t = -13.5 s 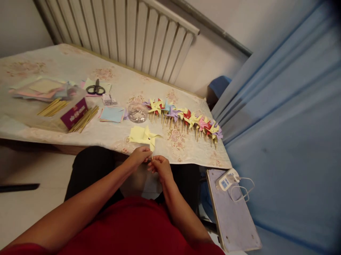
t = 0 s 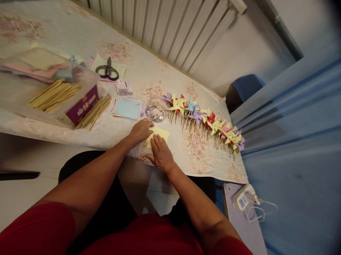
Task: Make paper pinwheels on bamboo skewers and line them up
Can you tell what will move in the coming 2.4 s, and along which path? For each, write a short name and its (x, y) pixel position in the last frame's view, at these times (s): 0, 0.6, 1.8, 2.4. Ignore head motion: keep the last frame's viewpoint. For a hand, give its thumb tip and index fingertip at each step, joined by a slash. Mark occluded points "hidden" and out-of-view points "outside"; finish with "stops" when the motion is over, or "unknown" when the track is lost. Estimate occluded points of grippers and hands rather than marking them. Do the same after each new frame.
left hand: (151, 131)/(153, 128) (151, 130)/(153, 128) (155, 140)/(156, 130) (155, 141)/(156, 130)
right hand: (145, 155)/(150, 139) (144, 157)/(147, 141) (152, 149)/(157, 136) (157, 146)/(161, 134)

